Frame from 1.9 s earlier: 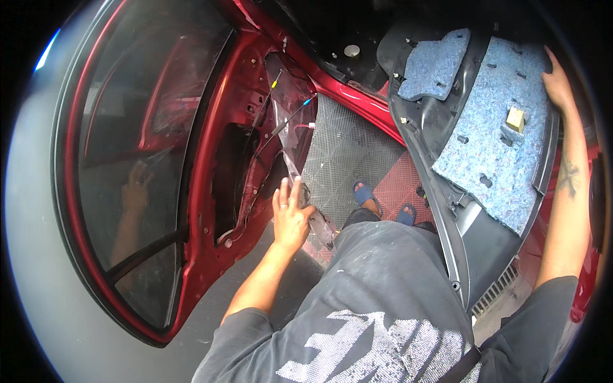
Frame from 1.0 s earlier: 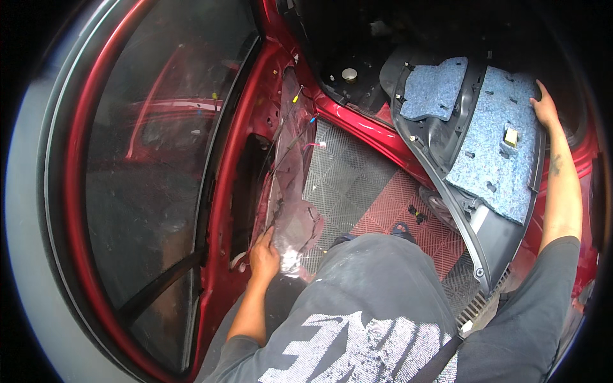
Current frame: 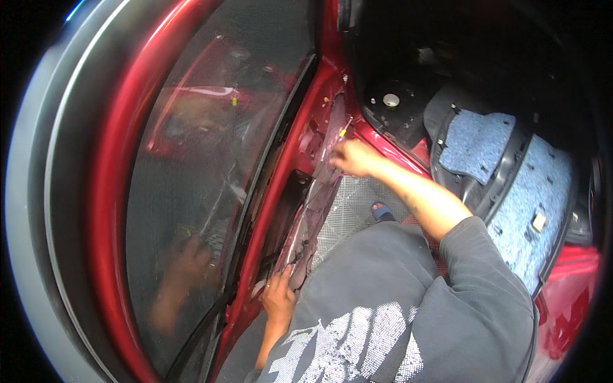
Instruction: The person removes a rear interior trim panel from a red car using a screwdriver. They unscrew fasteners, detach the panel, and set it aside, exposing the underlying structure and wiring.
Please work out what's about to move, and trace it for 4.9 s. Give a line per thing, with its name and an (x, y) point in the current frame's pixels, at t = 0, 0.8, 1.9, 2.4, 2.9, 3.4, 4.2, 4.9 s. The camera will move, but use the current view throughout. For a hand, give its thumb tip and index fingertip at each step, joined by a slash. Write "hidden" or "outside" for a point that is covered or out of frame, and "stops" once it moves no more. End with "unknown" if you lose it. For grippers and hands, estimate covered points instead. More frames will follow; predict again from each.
translucent plastic door liner sheet: (316, 196) (308, 213) (307, 216) (306, 221) (298, 233) (295, 230) (306, 214) (324, 181)
left hand: (284, 283)/(288, 266) (276, 298)/(271, 296) (257, 297)/(255, 295) (258, 297)/(255, 296) (253, 299)/(250, 299) (257, 295)/(258, 303) (274, 260)/(266, 250) (317, 230)/(313, 222)
right hand: (334, 161)/(338, 154) (307, 163)/(306, 169) (316, 217)/(321, 217) (299, 230)/(305, 231) (283, 201)/(276, 209) (275, 214)/(279, 213) (296, 177)/(300, 175) (322, 100)/(319, 113)

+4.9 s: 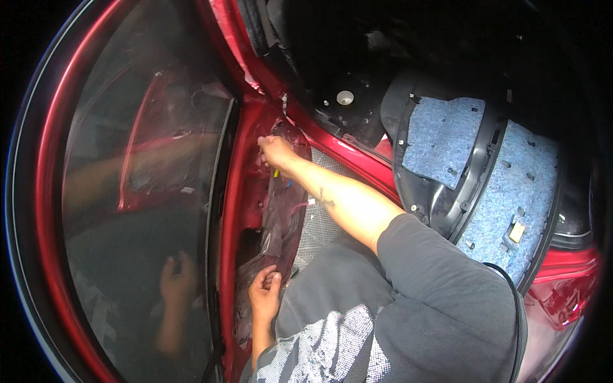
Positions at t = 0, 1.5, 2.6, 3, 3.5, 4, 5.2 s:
left hand: (279, 275)/(275, 267) (294, 255)/(280, 237) (291, 257)/(278, 239) (285, 240)/(279, 229) (304, 229)/(307, 224) (307, 268)/(308, 264) (310, 310)/(310, 311)
right hand: (258, 138)/(259, 152) (263, 145)/(268, 141) (260, 142)/(265, 150) (281, 163)/(286, 157) (310, 236)/(313, 229) (397, 320)/(404, 313) (443, 356)/(443, 353)

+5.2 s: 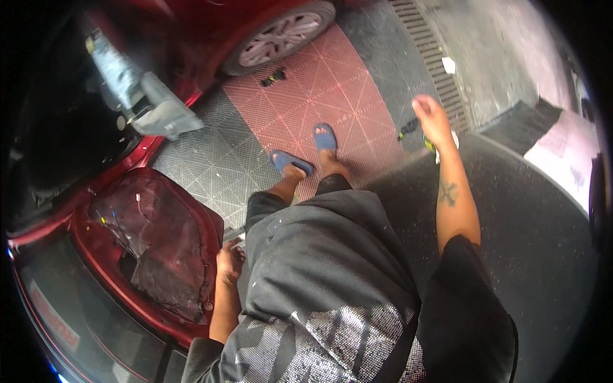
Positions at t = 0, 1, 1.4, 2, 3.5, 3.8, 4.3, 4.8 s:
left hand: (232, 240)/(238, 240) (156, 186)/(157, 186) (157, 139)/(157, 143) (143, 163)/(144, 167) (25, 191)/(32, 163) (29, 216)/(34, 190) (19, 204)/(27, 193) (34, 210)/(41, 202)
right hand: (414, 102)/(415, 99) (375, 172)/(378, 171) (314, 219)/(313, 216) (136, 65)/(142, 34) unknown

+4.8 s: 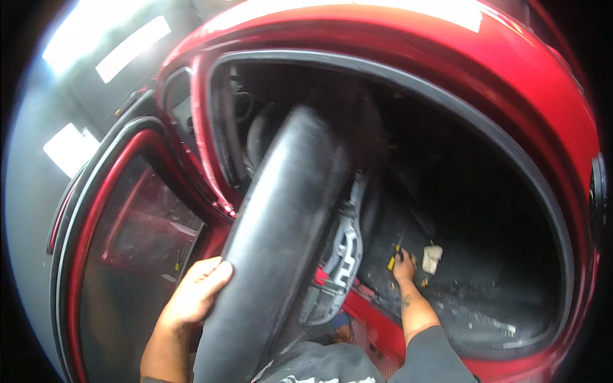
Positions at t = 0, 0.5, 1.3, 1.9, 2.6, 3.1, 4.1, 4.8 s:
black door trim panel with blue felt pads: (287, 225) (287, 223) (333, 335) (395, 382) (428, 313) (431, 299) (440, 295) (440, 295)
yellow and black screwdriver: (395, 255) (398, 255) outside hidden hidden hidden (412, 267) (402, 220)
left hand: (229, 267)/(242, 272) (234, 273)/(248, 275) (374, 291)/(380, 285) (480, 376)/(468, 379) outside outside (479, 197)/(458, 198) (481, 195)/(457, 193)
right hand: (397, 256)/(404, 249) (391, 268)/(393, 259) outside outside unknown

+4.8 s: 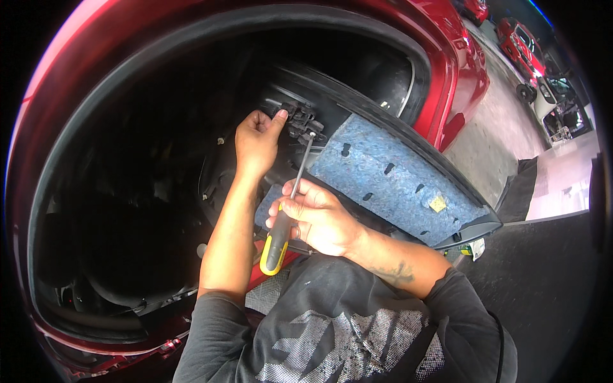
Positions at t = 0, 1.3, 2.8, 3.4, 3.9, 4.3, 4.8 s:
yellow and black screwdriver: (287, 209) (269, 197) (271, 178) (280, 177) (279, 175) (277, 178) (289, 175)
left hand: (284, 113)/(269, 134) (263, 225)/(243, 217) (250, 195)/(270, 203) (304, 193)/(281, 179) (277, 193)/(280, 187) (256, 189)/(268, 190) (280, 194)/(277, 189)
right hand: (287, 200)/(286, 193) (271, 183)/(272, 166) (296, 135)/(286, 141) (295, 134)/(288, 141) (299, 133)/(290, 141) (300, 136)/(299, 138) (308, 146)/(295, 140)

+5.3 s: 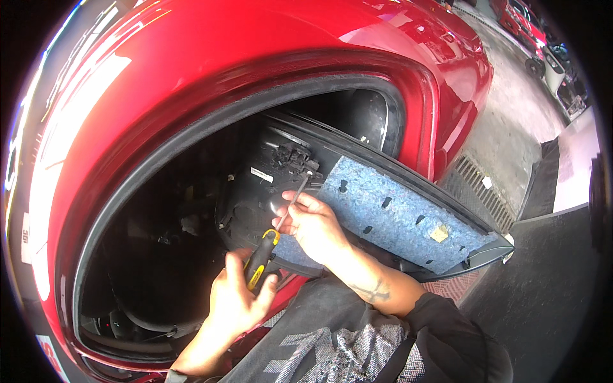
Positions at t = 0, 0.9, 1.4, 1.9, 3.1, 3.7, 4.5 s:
yellow and black screwdriver: (271, 236) (278, 237) (275, 236) (271, 235) (287, 228) (282, 230) (300, 230)
left hand: (266, 273)/(246, 253) (270, 280)/(250, 268) (240, 254)/(266, 277) (253, 272)/(248, 273) (257, 250)/(284, 269) (262, 261)/(262, 274) (307, 182)/(306, 169)
right hand: (292, 204)/(283, 197) (294, 198)/(288, 199) (295, 199)/(287, 197) (290, 197)/(287, 199) (296, 199)/(288, 199) (295, 203)/(285, 199) (299, 197)/(298, 203)

